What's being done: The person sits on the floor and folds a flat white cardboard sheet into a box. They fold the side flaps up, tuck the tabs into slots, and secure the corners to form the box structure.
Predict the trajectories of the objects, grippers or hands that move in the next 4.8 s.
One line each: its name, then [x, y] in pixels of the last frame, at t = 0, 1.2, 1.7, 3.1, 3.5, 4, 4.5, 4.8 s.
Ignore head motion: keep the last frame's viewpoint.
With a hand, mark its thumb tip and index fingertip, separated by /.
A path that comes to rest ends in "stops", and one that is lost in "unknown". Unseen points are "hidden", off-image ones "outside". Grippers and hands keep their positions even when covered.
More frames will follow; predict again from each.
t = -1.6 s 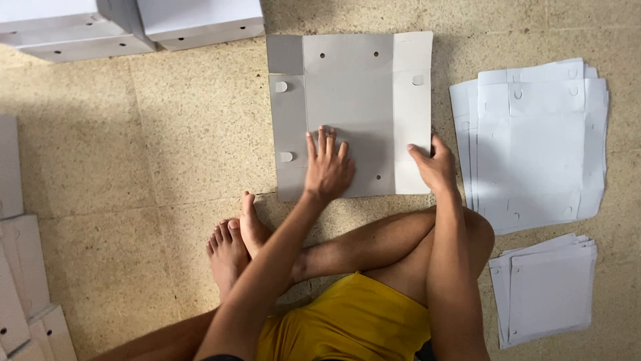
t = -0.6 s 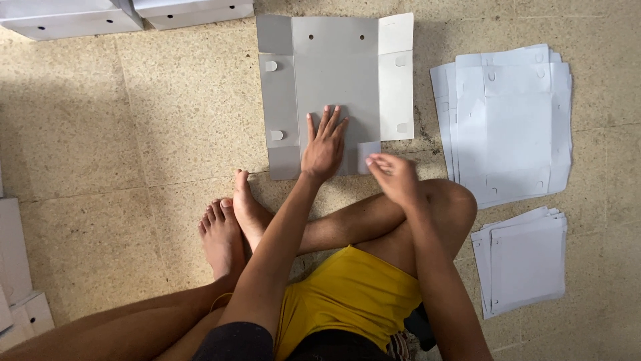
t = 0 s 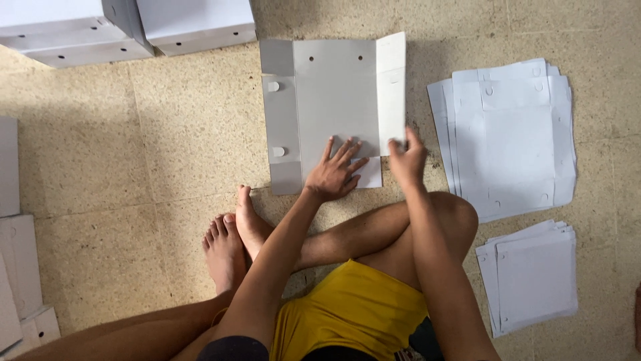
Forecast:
white and grey cardboard box blank: [337, 115] [335, 119] [328, 115] [330, 129] stops
left hand: [360, 178]/[369, 159] [366, 107]/[376, 68] [352, 91]/[353, 74] [369, 132]/[368, 103] [370, 135]/[371, 106] [372, 133]/[369, 105] [366, 132]/[355, 102] [367, 132]/[360, 95]
right hand: [386, 145]/[394, 132] [389, 126]/[386, 127] [373, 129]/[367, 108] [389, 115]/[399, 99] [383, 87]/[399, 75] [361, 95]/[357, 76] [364, 97]/[361, 78] [363, 101]/[362, 75]

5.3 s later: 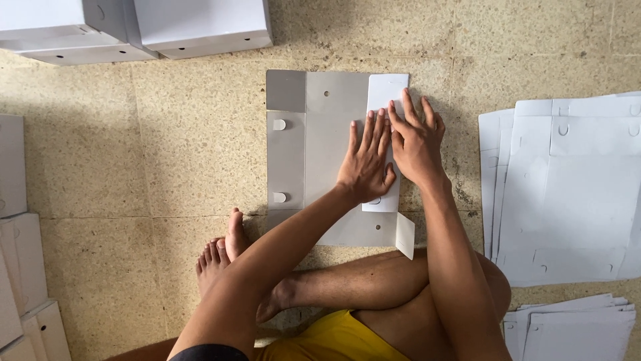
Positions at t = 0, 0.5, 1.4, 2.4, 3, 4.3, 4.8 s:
white and grey cardboard box blank: [351, 158] [350, 158] [350, 149] [351, 136] [368, 131] [374, 127] [360, 145]
left hand: [389, 169]/[390, 122] [389, 169]/[387, 121] [286, 180]/[250, 157] [316, 178]/[310, 162] [331, 172]/[310, 133] [330, 115]/[347, 73] [322, 140]/[337, 103]
right hand: [394, 131]/[388, 106] [436, 180]/[436, 132] [356, 222]/[395, 179] [384, 187]/[405, 163] [403, 177]/[403, 178] [414, 164]/[413, 157] [412, 165]/[429, 146]

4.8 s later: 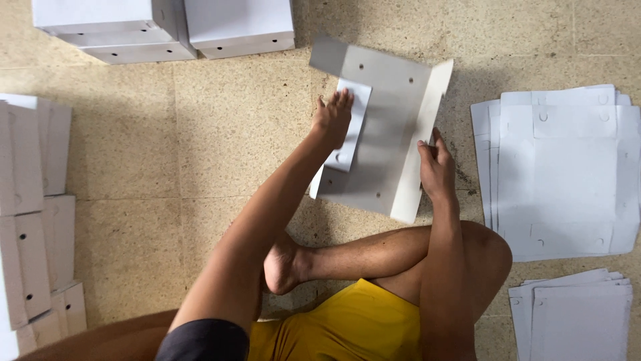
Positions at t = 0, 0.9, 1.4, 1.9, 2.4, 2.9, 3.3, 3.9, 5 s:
white and grey cardboard box blank: [373, 130] [372, 137] [371, 138] [367, 137] [367, 140] [368, 138] [361, 135] [365, 119] [361, 122]
left hand: [338, 130]/[351, 97] [347, 117]/[354, 68] [359, 114]/[367, 87] [329, 112]/[333, 83] [317, 189]/[321, 151] [321, 203]/[323, 165] [319, 161]/[303, 161] [321, 158]/[332, 137] [338, 195]/[345, 172]
right hand: [421, 141]/[434, 128] [426, 142]/[421, 158] [415, 141]/[417, 139] [430, 148]/[449, 139] [404, 179]/[410, 160] [392, 197]/[410, 175] [374, 206]/[389, 188] [391, 169]/[402, 152] [352, 198]/[361, 170]

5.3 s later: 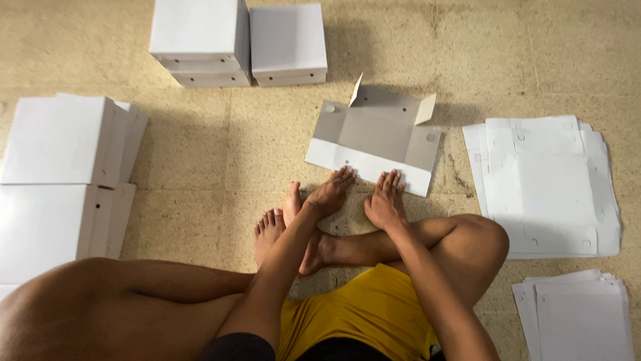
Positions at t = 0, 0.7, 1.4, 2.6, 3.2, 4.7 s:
white and grey cardboard box blank: [376, 135] [372, 139] [363, 137] [367, 136] [363, 144] [350, 131]
left hand: [343, 194]/[357, 176] [346, 190]/[349, 158] [330, 172]/[322, 149] [359, 192]/[363, 170] [366, 188]/[363, 181] [376, 113]/[372, 92]
right hand: [369, 200]/[384, 175] [401, 186]/[424, 175] [405, 169]/[427, 176] [423, 180]/[429, 173] [416, 176]/[419, 171] [374, 194]/[382, 155]

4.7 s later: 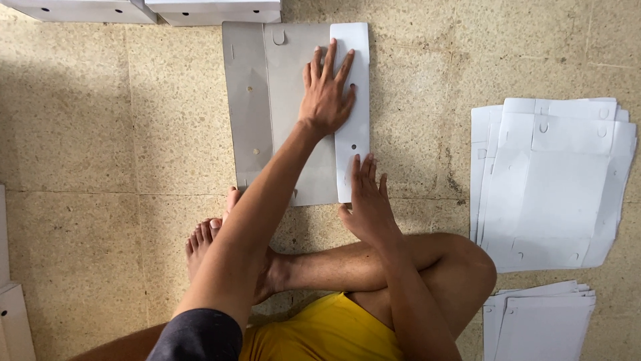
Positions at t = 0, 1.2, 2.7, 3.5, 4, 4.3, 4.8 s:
white and grey cardboard box blank: [316, 114] [311, 113] [315, 117] [326, 121] [330, 132] [328, 137] [330, 138]
left hand: [355, 86]/[351, 50] [357, 136]/[362, 100] [329, 124]/[300, 87] [329, 205]/[348, 179] [320, 203]/[341, 198] [335, 201]/[344, 204] [325, 244]/[339, 179]
right hand: [342, 205]/[357, 157] [356, 169]/[366, 150] [360, 168]/[372, 156] [406, 168]/[414, 159] [406, 191]/[406, 186] [402, 207]/[398, 187] [383, 197]/[383, 191]

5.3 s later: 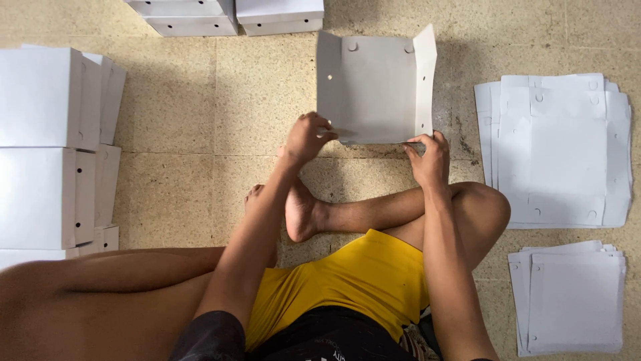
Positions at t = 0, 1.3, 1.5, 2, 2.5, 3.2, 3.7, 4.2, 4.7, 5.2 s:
white and grey cardboard box blank: [377, 95] [375, 115] [361, 117] [329, 101] [329, 99] [330, 98] [328, 98] [326, 99] [326, 100] [338, 107]
left hand: [338, 137]/[332, 131] [383, 190]/[383, 180] [386, 190]/[384, 181] [372, 157]/[374, 141] [380, 150]/[374, 136] [372, 143]/[376, 139] [369, 141]/[374, 137] [369, 138]/[372, 136] [371, 135]/[370, 132] [395, 103]/[385, 91]
right hand: [405, 149]/[410, 145] [429, 143]/[434, 124] [415, 139]/[431, 99] [374, 133]/[373, 135] [372, 133]/[370, 135] [385, 134]/[379, 139] [382, 132]/[378, 140] [374, 136]/[372, 136] [379, 149]/[369, 142] [404, 103]/[396, 108]

